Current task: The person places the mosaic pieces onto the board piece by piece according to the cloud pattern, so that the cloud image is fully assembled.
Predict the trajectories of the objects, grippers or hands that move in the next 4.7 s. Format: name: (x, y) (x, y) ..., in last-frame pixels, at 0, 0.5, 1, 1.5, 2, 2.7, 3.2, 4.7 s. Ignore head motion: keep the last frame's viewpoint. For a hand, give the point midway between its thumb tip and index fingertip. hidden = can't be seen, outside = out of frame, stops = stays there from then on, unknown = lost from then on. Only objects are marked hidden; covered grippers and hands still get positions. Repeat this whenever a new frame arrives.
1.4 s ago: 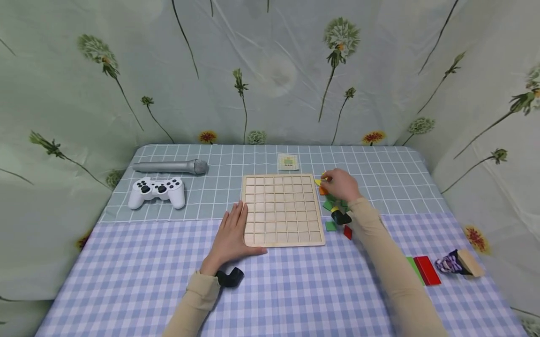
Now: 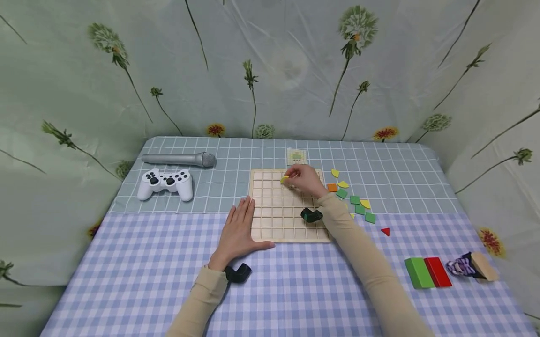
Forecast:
orange square mosaic piece: (332, 187) (332, 187) (332, 187) (332, 188) (332, 188) (327, 181) (294, 182) (287, 184)
right hand: (283, 179) (275, 182) (276, 182) (320, 178) (328, 188) (323, 182) (293, 181) (304, 177)

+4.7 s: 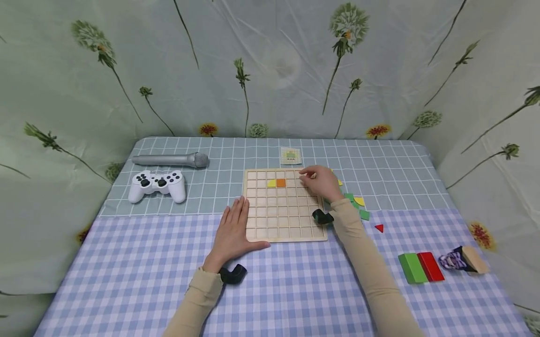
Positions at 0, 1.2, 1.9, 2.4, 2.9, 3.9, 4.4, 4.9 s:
yellow mosaic piece: hidden (330, 171) (306, 176) (291, 181) stops
yellow mosaic piece: (340, 183) (340, 183) (340, 183) (340, 183) (340, 183) (336, 183) (336, 181) (329, 174)
right hand: (298, 176) (328, 172) (303, 177) (291, 179) (288, 182) (335, 178) (336, 181) (325, 175)

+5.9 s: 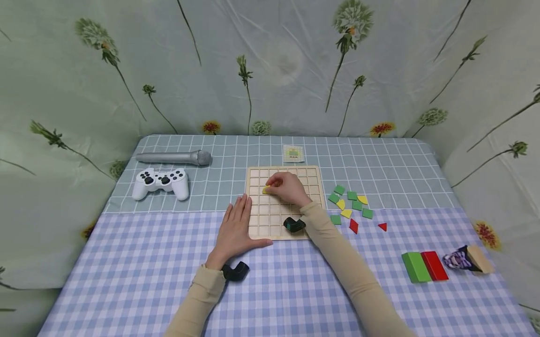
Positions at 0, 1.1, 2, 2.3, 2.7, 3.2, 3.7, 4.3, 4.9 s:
green square mosaic piece: (340, 189) (340, 189) (339, 190) (339, 189) (318, 183) (281, 188) (273, 190) stops
right hand: (263, 188) (277, 185) (338, 189) (338, 190) (317, 186) (281, 186) (273, 188) (305, 187) (334, 198)

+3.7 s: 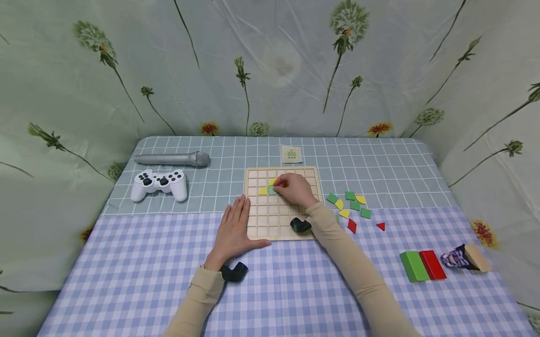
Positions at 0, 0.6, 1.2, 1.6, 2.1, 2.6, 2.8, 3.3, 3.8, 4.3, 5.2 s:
green square mosaic piece: (332, 198) (332, 197) (332, 197) (331, 197) (295, 187) (281, 190) stops
green square mosaic piece: (350, 196) (350, 196) (350, 196) (350, 196) (350, 196) (350, 196) (350, 196) (350, 195) (351, 194) (348, 194) (293, 189)
right hand: (271, 189) (303, 188) (332, 198) (330, 198) (295, 187) (280, 188) (280, 190) (319, 186) (348, 194) (346, 196) (294, 187)

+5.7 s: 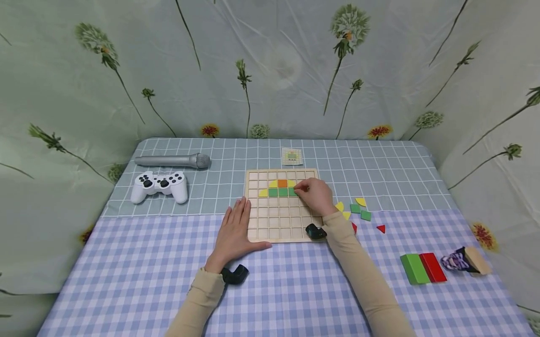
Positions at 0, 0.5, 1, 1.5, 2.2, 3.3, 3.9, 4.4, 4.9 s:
yellow mosaic piece: (340, 206) (340, 205) (339, 205) (334, 198) (303, 192) stops
yellow quarter-circle mosaic piece: (361, 201) (361, 201) (361, 201) (361, 201) (361, 201) hidden (360, 200) (362, 200) (336, 190)
right hand: (293, 191) (321, 198) (339, 208) (332, 201) (303, 190) (340, 192) (360, 202) (363, 203) (335, 192)

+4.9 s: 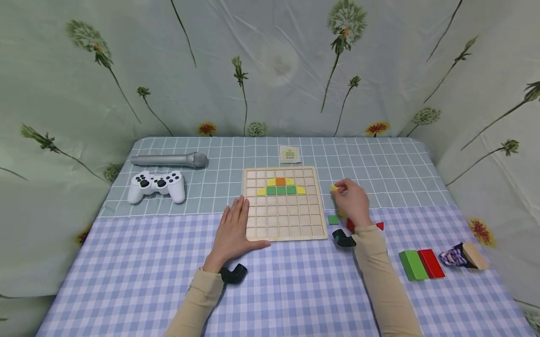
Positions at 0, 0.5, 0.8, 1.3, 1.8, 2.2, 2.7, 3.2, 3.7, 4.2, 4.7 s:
yellow quarter-circle mosaic piece: (334, 188) (273, 197) (261, 199) stops
green square mosaic piece: (333, 220) (333, 220) (333, 220) (333, 220) (333, 220) (333, 220) (334, 220) (324, 206) (279, 199) (271, 200) (271, 199)
right hand: (333, 190) (272, 197) (259, 199) (258, 201) (287, 202) (323, 211) (333, 222) (323, 210) (279, 200) (270, 199) (286, 200)

